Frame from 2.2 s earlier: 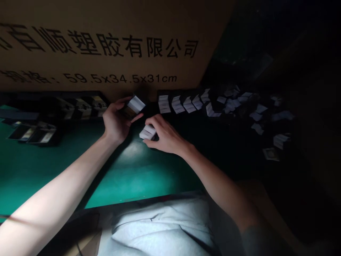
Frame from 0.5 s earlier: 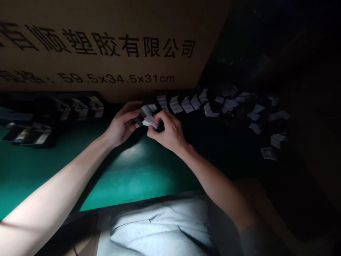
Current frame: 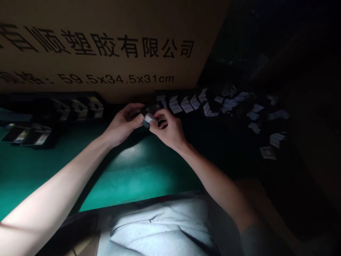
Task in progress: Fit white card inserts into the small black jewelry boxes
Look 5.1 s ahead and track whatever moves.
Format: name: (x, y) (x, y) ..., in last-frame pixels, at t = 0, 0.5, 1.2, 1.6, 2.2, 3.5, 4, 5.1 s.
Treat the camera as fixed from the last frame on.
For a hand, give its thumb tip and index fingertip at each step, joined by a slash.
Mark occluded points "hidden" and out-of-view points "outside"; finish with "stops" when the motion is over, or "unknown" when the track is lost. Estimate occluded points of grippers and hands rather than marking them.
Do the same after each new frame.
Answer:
small black hinged jewelry box: (149, 117) (149, 117) (151, 115) (150, 116) (143, 112) (149, 124) stops
white padded box insert: (150, 119) (149, 120) (149, 114) (148, 116) (142, 109) (146, 121) stops
left hand: (145, 116)/(144, 108) (146, 115)/(145, 107) (148, 121)/(146, 105) (147, 119)/(147, 109) (140, 107)/(140, 104) (147, 116)/(144, 119) (147, 116)/(146, 117) (146, 121)/(148, 118)
right hand: (150, 123)/(154, 119) (150, 122)/(150, 121) (149, 120)/(148, 116) (150, 120)/(145, 115) (156, 116)/(151, 114) (149, 129)/(149, 125) (151, 127)/(148, 121) (148, 127)/(146, 122)

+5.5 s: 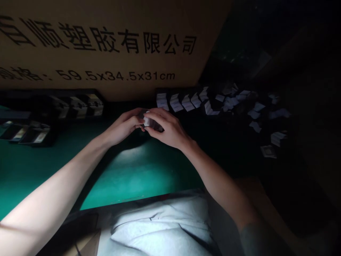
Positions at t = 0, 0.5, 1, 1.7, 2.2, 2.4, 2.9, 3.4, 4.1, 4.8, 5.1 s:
small black hinged jewelry box: (150, 122) (149, 122) (150, 122) (151, 121) (147, 120) (148, 119) (149, 115) (145, 115) (147, 120) (150, 120) (149, 118)
white padded box insert: (148, 121) (148, 121) (149, 122) (149, 119) (146, 120) (146, 119) (145, 113) (141, 113) (145, 127) (150, 123) (149, 122)
left hand: (145, 121)/(149, 117) (145, 120)/(150, 119) (146, 120)/(152, 117) (147, 121)/(152, 117) (154, 125)/(154, 114) (154, 124)/(156, 114) (145, 112)/(146, 100) (150, 120)/(145, 108) (151, 119)/(148, 109) (149, 116)/(147, 113) (150, 114)/(145, 111)
right hand: (149, 125)/(143, 118) (152, 125)/(142, 117) (154, 126)/(142, 117) (152, 125)/(146, 110) (151, 123)/(144, 118) (151, 124)/(143, 116) (150, 121)/(150, 102) (149, 123)/(145, 103) (158, 118)/(144, 103) (162, 112)/(158, 101) (215, 105)/(213, 98)

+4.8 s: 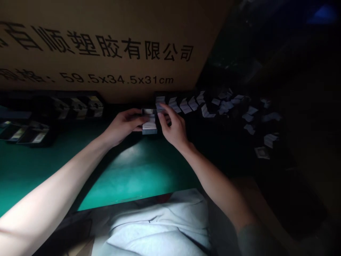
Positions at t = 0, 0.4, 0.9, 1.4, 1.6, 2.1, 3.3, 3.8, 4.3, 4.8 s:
white card lid insert: hidden hidden hidden hidden (213, 102) (214, 94) (158, 116) (160, 113) (153, 118) (153, 118)
right hand: (161, 114)/(157, 104) (212, 109)/(209, 102) (220, 103)/(217, 102) (217, 103)/(213, 101) (215, 105)/(212, 101) (213, 94)/(210, 87) (160, 120)/(158, 112) (158, 118)/(159, 111) (154, 119)/(155, 118) (155, 119)/(151, 117)

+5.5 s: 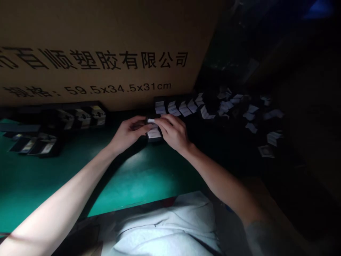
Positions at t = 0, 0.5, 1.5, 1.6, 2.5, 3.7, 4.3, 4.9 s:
small black hinged jewelry box: (154, 129) (154, 134) (154, 126) (152, 123) (155, 123) (157, 121) (157, 125) (156, 131)
left hand: (154, 127)/(150, 122) (156, 131)/(154, 126) (154, 138)/(151, 114) (153, 136)/(151, 113) (153, 130)/(151, 112) (157, 136)/(154, 118) (156, 134)/(155, 122) (156, 129)/(154, 126)
right hand: (161, 122)/(153, 124) (159, 123)/(153, 118) (155, 122)/(156, 111) (154, 122)/(158, 109) (154, 122)/(158, 107) (153, 121)/(157, 110) (158, 123)/(156, 123) (159, 125)/(156, 124)

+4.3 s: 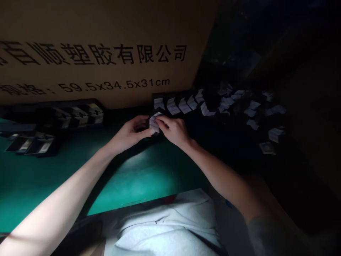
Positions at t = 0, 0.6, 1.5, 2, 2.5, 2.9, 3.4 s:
small black hinged jewelry box: (156, 122) (155, 129) (155, 128) (154, 129) (153, 129) (157, 128) (155, 132)
left hand: (155, 132)/(154, 120) (154, 127)/(152, 124) (154, 127)/(150, 128) (151, 125)/(149, 125) (151, 124)/(150, 126) (155, 127)/(152, 125) (162, 142)/(152, 128)
right hand: (157, 120)/(155, 120) (158, 122)/(155, 122) (155, 125)/(153, 127) (156, 125)/(153, 124) (155, 126)/(157, 128) (158, 125)/(159, 128) (160, 128)/(156, 128)

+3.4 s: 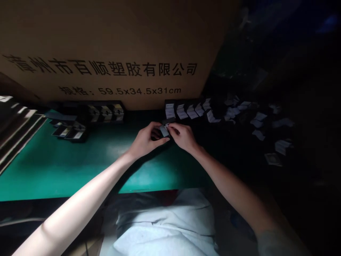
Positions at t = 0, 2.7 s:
small black hinged jewelry box: (164, 131) (259, 138)
small black hinged jewelry box: (78, 132) (131, 125)
left hand: (170, 140)/(162, 127) (135, 134)/(131, 137)
right hand: (169, 128)/(166, 128) (252, 141)/(264, 135)

